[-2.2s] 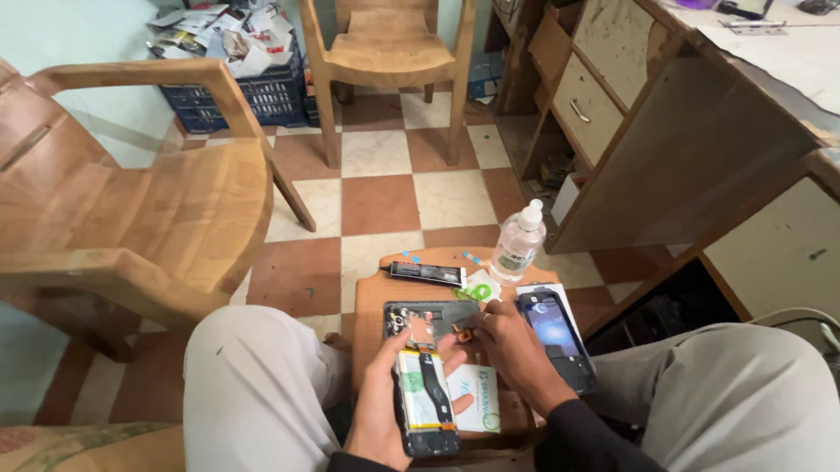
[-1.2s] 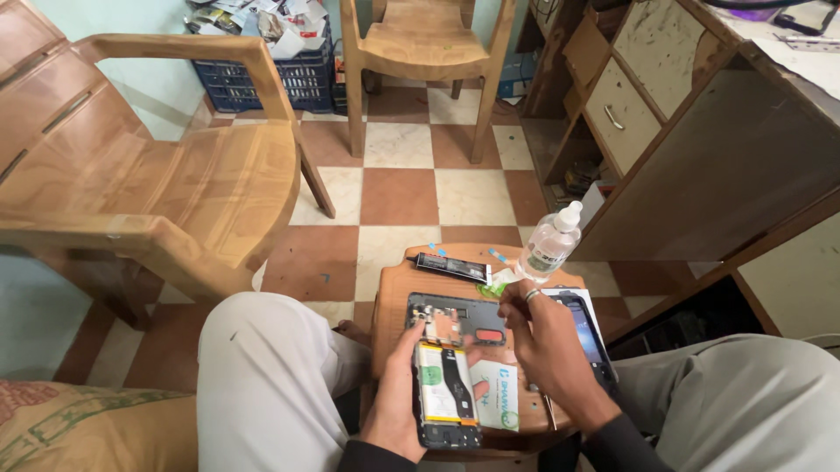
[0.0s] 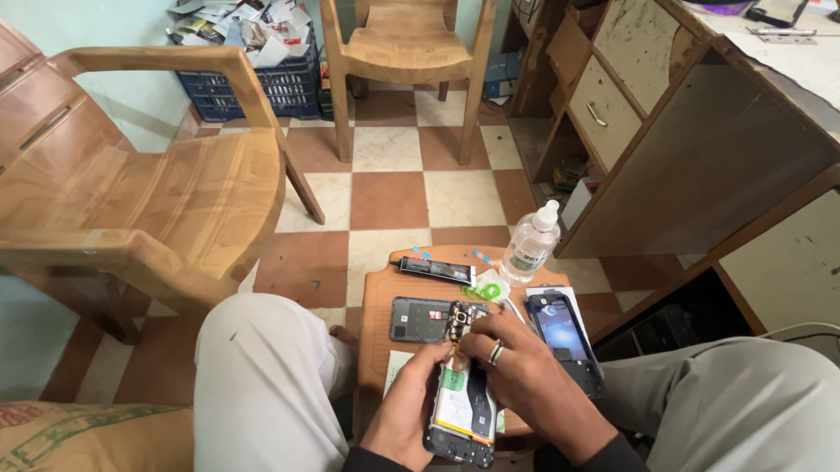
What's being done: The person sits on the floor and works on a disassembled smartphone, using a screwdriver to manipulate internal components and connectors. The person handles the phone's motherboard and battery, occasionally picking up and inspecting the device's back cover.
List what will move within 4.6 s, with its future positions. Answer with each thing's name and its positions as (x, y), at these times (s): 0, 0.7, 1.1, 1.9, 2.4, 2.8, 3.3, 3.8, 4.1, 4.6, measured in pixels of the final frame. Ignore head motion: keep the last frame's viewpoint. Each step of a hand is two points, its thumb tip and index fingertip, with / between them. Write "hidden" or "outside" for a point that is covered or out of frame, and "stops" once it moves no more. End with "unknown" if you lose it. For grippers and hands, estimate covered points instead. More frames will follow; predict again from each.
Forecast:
opened smartphone with exposed battery: (465, 388) (471, 382) (472, 384) (475, 388) (475, 390) (478, 394) (484, 393) stops
small orange flex cable: (457, 359) (461, 354) (466, 360) (469, 359) hidden hidden hidden (473, 373) (473, 370) (473, 365)
left hand: (443, 343)/(464, 350) (449, 336)/(481, 334) (460, 345)/(482, 339) (473, 361)/(487, 342) (474, 365)/(488, 344) (463, 353)/(477, 340) (470, 352)/(479, 363) (468, 356)/(489, 356) (469, 355)/(489, 359) (478, 365)/(491, 351)
right hand: (487, 365)/(463, 347) (472, 340)/(472, 299) (472, 343)/(476, 302) (477, 347)/(474, 305) (478, 346)/(475, 307) (479, 348)/(475, 309) (480, 348)/(470, 309) (475, 350)/(470, 313) (475, 352)/(469, 312) (482, 346)/(469, 310)

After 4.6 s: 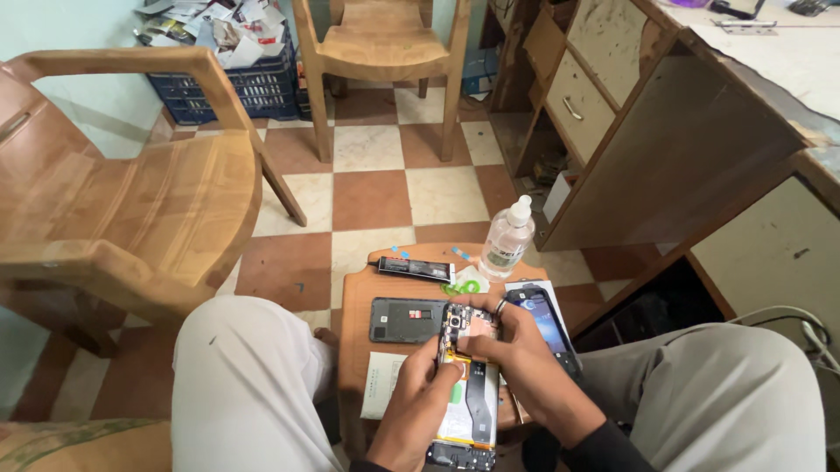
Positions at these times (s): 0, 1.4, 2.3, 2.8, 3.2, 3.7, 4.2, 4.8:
opened smartphone with exposed battery: (469, 391) (467, 393) (481, 386) (442, 366) (449, 371) (473, 392) (453, 405) (430, 383)
black phone midframe: (546, 333) (546, 333) (546, 333) (542, 326) (546, 327) (497, 408) (443, 414) (435, 395)
small orange flex cable: (457, 363) (454, 377) (471, 369) (428, 349) (432, 353) (466, 378) hidden hidden
left hand: (461, 363)/(475, 348) (447, 348)/(463, 350) (443, 324)/(509, 347) (389, 323)/(450, 310) (395, 324)/(462, 320) (447, 333)/(498, 346) (415, 336)/(475, 344) (382, 335)/(445, 334)
right hand: (465, 343)/(452, 308) (475, 323)/(465, 326) (511, 297)/(495, 294) (527, 365)/(574, 309) (554, 370)/(583, 289) (539, 424)/(503, 379) (498, 408)/(473, 379) (499, 432)/(506, 387)

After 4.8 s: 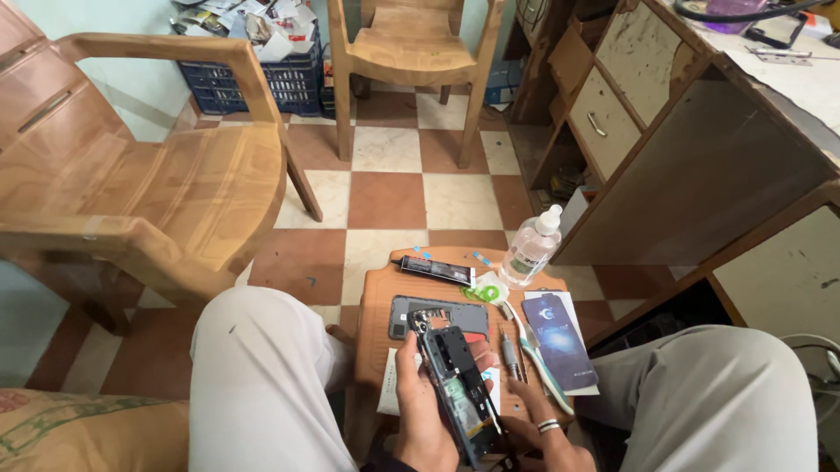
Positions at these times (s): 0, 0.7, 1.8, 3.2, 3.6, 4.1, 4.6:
opened smartphone with exposed battery: (449, 384) (463, 388) (476, 390) (489, 375) (485, 375) (491, 385) (515, 399)
black phone midframe: (463, 393) (470, 379) (476, 376) (521, 355) (552, 358) (537, 344) (524, 314)
small orange flex cable: hidden hidden hidden (482, 361) (469, 360) (473, 369) (497, 385)
left hand: (404, 333)/(465, 337) (424, 335)/(483, 329) (428, 335)/(489, 328) (455, 348)/(503, 335) (442, 337)/(489, 315) (453, 339)/(498, 313) (509, 404)/(519, 359)
right hand: (511, 439)/(519, 395) (477, 441)/(533, 360) (499, 444)/(504, 381) (536, 418)/(545, 376) (549, 395)/(566, 358) (542, 369)/(555, 330) (516, 378)/(532, 314)

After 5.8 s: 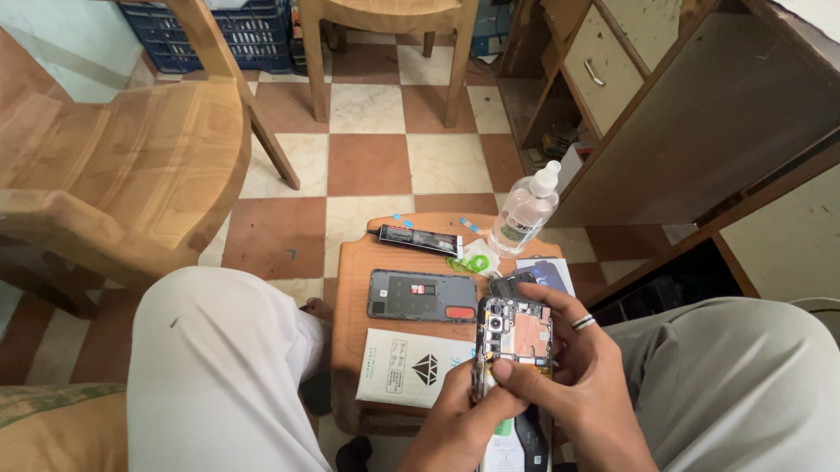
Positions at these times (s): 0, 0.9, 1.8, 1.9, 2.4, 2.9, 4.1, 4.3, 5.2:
opened smartphone with exposed battery: (513, 396) (519, 399) (521, 406) (522, 407) (520, 405) (520, 409) (512, 400) (517, 401) (482, 384)
small orange flex cable: hidden (506, 389) (506, 386) (507, 385) (507, 385) hidden (500, 397) (503, 402) (464, 366)
left hand: (517, 392)/(524, 362) (518, 406)/(507, 367) (527, 390)/(526, 362) (529, 388)/(534, 362) (525, 405)/(518, 374) (531, 422)/(523, 383) (491, 366)/(513, 374) (487, 370)/(501, 374) (441, 326)/(497, 317)
right hand: (502, 367)/(521, 293) (514, 371)/(527, 310) (522, 373)/(535, 310) (524, 373)/(535, 307) (521, 374)/(530, 313) (520, 381)/(526, 327) (529, 358)/(520, 325) (539, 342)/(524, 337) (560, 331)/(597, 297)

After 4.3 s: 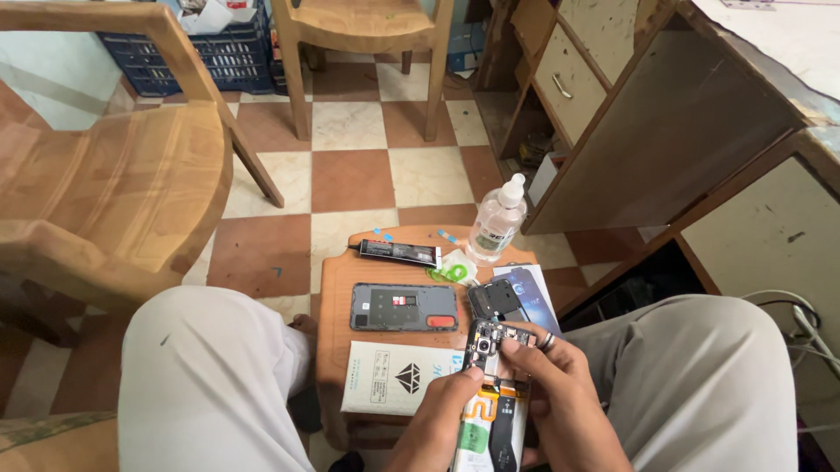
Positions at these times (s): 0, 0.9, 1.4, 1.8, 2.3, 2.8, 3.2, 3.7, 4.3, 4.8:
opened smartphone with exposed battery: (495, 404) (459, 389) (469, 384) (453, 381) (450, 380) (454, 386) (467, 383) (472, 382) (478, 383) (486, 383)
black phone midframe: (499, 305) (499, 305) (512, 332) (525, 336) (471, 366) (451, 379) (455, 377) (461, 375) (468, 376) (479, 378)
small orange flex cable: (482, 405) (441, 372) (454, 367) (441, 362) hidden hidden hidden hidden hidden hidden
left hand: (466, 375)/(481, 379) (417, 335)/(472, 324) (399, 329)/(477, 321) (381, 338)/(452, 318) (387, 341)/(454, 326) (395, 336)/(450, 317) (426, 348)/(470, 333) (447, 353)/(478, 337) (452, 356)/(484, 332) (460, 357)/(499, 353)
right hand: (511, 345)/(498, 341) (536, 334)/(570, 299) (503, 361)/(537, 314) (530, 351)/(571, 316) (488, 389)/(521, 319) (462, 404)/(490, 330) (471, 410)/(470, 348) (478, 410)/(478, 346) (478, 413)/(475, 343) (502, 407)/(494, 342)

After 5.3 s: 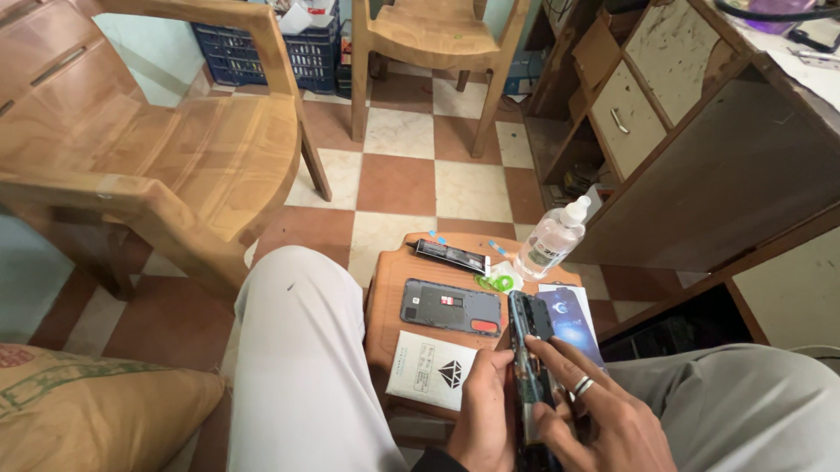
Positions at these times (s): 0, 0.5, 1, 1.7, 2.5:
opened smartphone with exposed battery: (530, 383) (532, 384) (550, 399) (555, 411) (554, 393)
black phone midframe: (537, 371) (537, 376) (556, 395) (561, 407) (559, 390)
left hand: (503, 350)/(542, 353) (504, 350)/(543, 344) (523, 366)/(559, 366) (534, 376)/(563, 374) (525, 367)/(554, 365)
right hand: (542, 412)/(538, 341) (558, 398)/(540, 349) (559, 324)/(548, 330) (570, 327)/(552, 350) (543, 390)/(576, 313)

